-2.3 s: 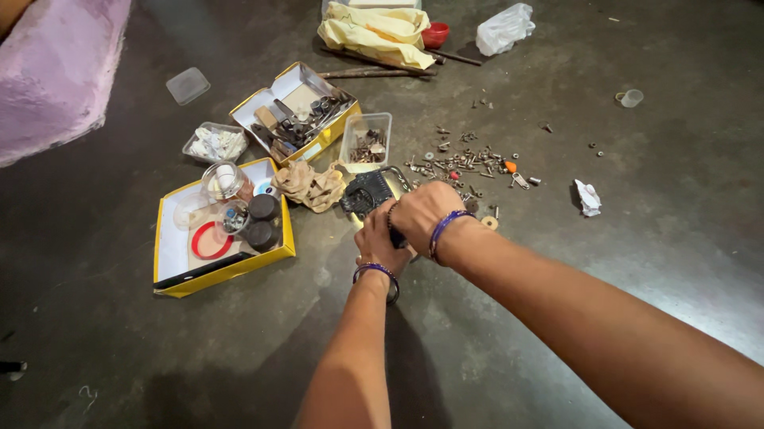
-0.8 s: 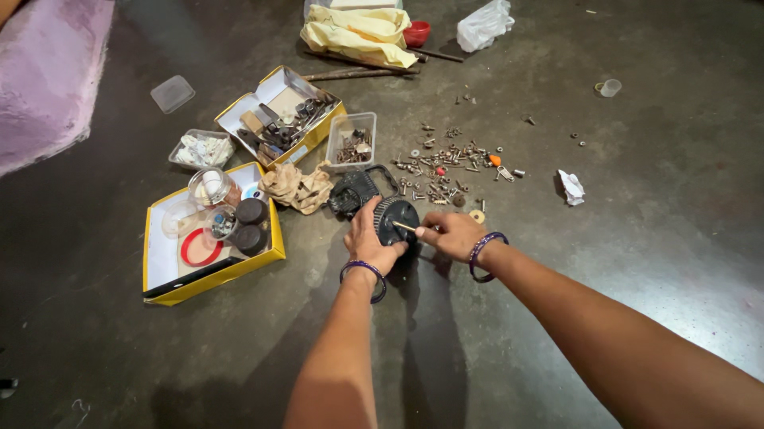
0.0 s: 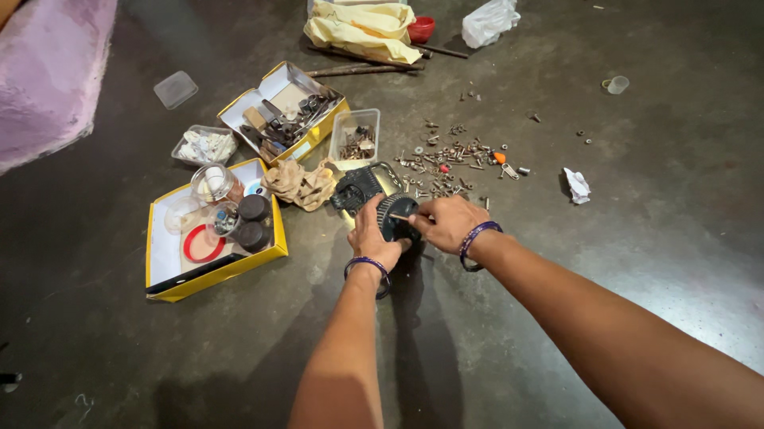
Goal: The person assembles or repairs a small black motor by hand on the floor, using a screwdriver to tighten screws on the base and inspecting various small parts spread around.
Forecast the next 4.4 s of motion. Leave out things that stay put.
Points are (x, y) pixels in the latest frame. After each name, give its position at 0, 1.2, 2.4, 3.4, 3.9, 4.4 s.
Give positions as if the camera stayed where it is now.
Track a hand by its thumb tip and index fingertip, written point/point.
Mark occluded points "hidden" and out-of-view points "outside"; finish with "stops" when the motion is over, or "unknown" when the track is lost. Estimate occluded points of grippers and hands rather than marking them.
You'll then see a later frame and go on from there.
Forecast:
right hand: (412, 222)/(419, 220) (438, 224)/(438, 234) (424, 218)/(424, 213) (416, 221)/(422, 220) (405, 208)/(412, 215) (403, 213)/(412, 215)

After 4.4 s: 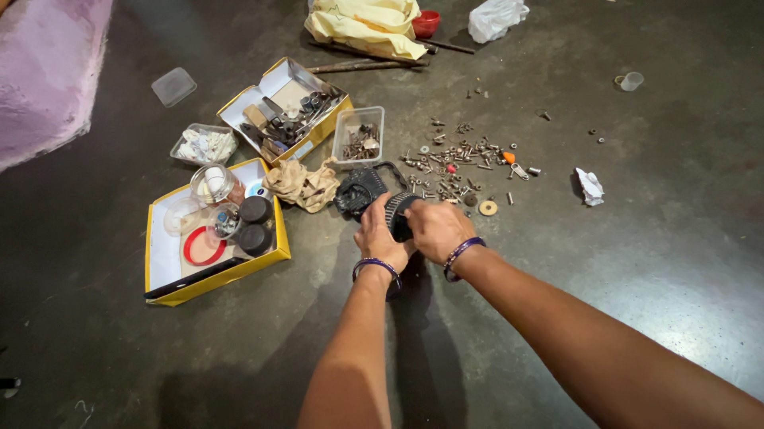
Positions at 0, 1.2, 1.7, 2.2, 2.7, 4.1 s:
black motor-like lamp assembly with round base: (392, 207) (365, 196) (370, 194) (370, 195) (393, 206) (395, 205)
small screwdriver: hidden hidden hidden hidden (407, 216) (428, 234)
right hand: (408, 215)/(417, 218) (386, 219)/(393, 215) (409, 221)/(408, 214) (391, 218)/(400, 214) (414, 214)/(413, 226) (435, 230)/(434, 245)

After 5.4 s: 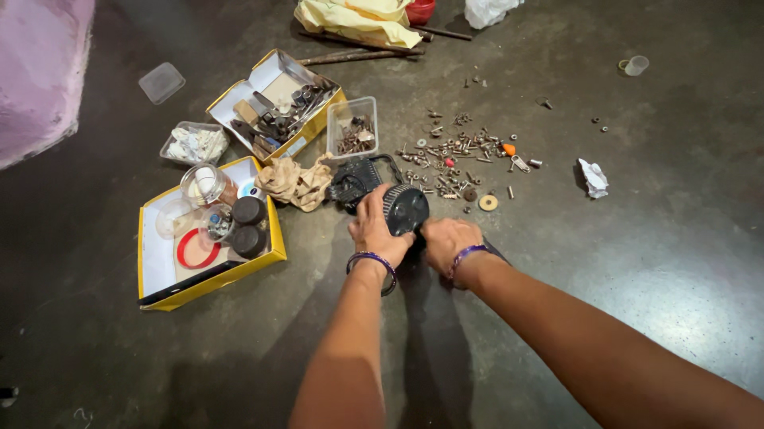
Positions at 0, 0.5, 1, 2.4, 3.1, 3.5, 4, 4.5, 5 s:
black motor-like lamp assembly with round base: (396, 204) (395, 201) (395, 200) (397, 220) (405, 225) stops
small screwdriver: hidden hidden (457, 200) (434, 209) (435, 216) (435, 220) (431, 235) (430, 238) (437, 247)
left hand: (412, 236)/(385, 184) (412, 233)/(381, 182) (411, 237)/(381, 183) (389, 213)/(379, 205) (410, 217)/(388, 202) (406, 207)/(393, 198) (401, 203)/(392, 196) (399, 200)/(390, 197) (395, 202)/(398, 198)
right hand: (433, 236)/(435, 235) (437, 234)/(439, 230) (456, 203)/(461, 210) (441, 199)/(431, 209) (441, 216)/(436, 223) (441, 217)/(436, 228) (439, 231)/(437, 244) (437, 236)/(438, 252) (441, 239)/(441, 256)

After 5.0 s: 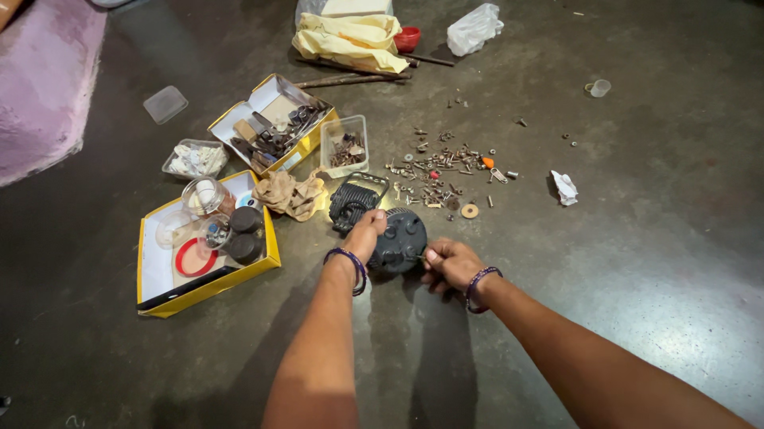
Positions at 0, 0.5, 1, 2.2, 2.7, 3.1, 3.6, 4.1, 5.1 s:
small screwdriver: (421, 257) (426, 237) (425, 235) hidden hidden hidden hidden hidden hidden
left hand: (382, 216)/(385, 213) (389, 220)/(385, 214) (392, 221)/(385, 214) (395, 222)/(387, 214) stops
right hand: (425, 250)/(425, 266) (431, 232)/(434, 244) (434, 229)/(430, 246) (425, 225)/(433, 232) (423, 218)/(438, 237) (426, 229)/(434, 229) (418, 225)/(429, 233) (436, 230)/(440, 231) (433, 229)/(439, 230)

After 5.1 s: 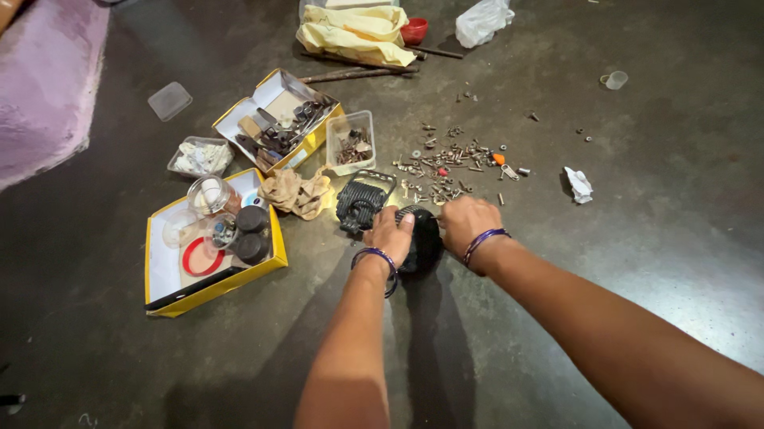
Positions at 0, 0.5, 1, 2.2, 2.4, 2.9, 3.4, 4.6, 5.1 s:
black motor-like lamp assembly with round base: (415, 232) (414, 234) (415, 232) (414, 232) (415, 232) (415, 234) (415, 232) (412, 233) (402, 242)
small screwdriver: hidden (432, 218) hidden hidden hidden (432, 221) (434, 220) (464, 203) (466, 220)
left hand: (409, 218)/(393, 207) (408, 218)/(393, 208) (409, 217)/(393, 208) (408, 217)/(393, 207) (408, 217)/(393, 208) (408, 219)/(393, 208) (408, 218)/(393, 207) (405, 222)/(390, 206) (394, 239)/(387, 217)
right hand: (444, 224)/(449, 225) (435, 215)/(442, 228) (431, 220)/(443, 226) (442, 221)/(441, 215) (437, 222)/(444, 214) (433, 215)/(441, 235) (436, 217)/(441, 229) (473, 198)/(479, 217) (403, 231)/(419, 207)

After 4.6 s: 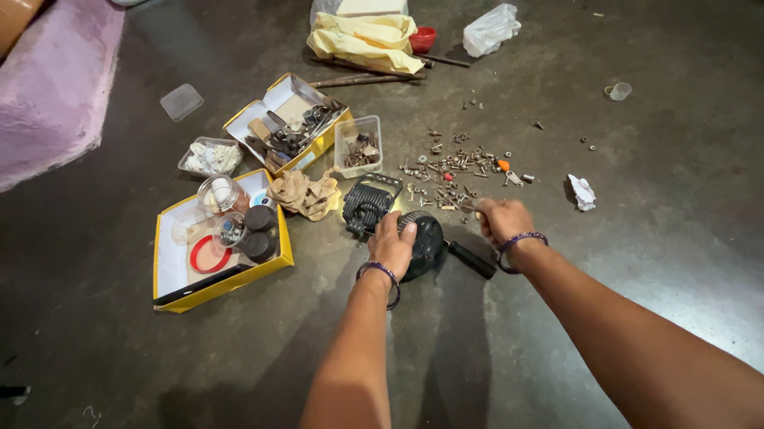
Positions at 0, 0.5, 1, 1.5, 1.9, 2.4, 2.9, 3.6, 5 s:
black motor-like lamp assembly with round base: (418, 237) (408, 245) (392, 251) (393, 250) (384, 242) (392, 216) (392, 216) (392, 219) (402, 204)
small screwdriver: (470, 209) (472, 224) (475, 242) (475, 242) (475, 242) (475, 242) (475, 242) (475, 242) hidden
left hand: (412, 226)/(397, 211) (401, 243)/(394, 221) (362, 226)/(348, 221) (400, 224)/(355, 189) (383, 199)/(334, 188) (369, 183)/(349, 154) (376, 209)/(346, 173) (380, 214)/(346, 173) (411, 206)/(366, 140)
right hand: (480, 204)/(485, 223) (409, 235)/(426, 212) (388, 271)/(406, 230) (386, 276)/(404, 243) (389, 274)/(406, 229) (405, 263)/(414, 205) (408, 258)/(420, 210) (411, 260)/(420, 211) (422, 254)/(424, 205)

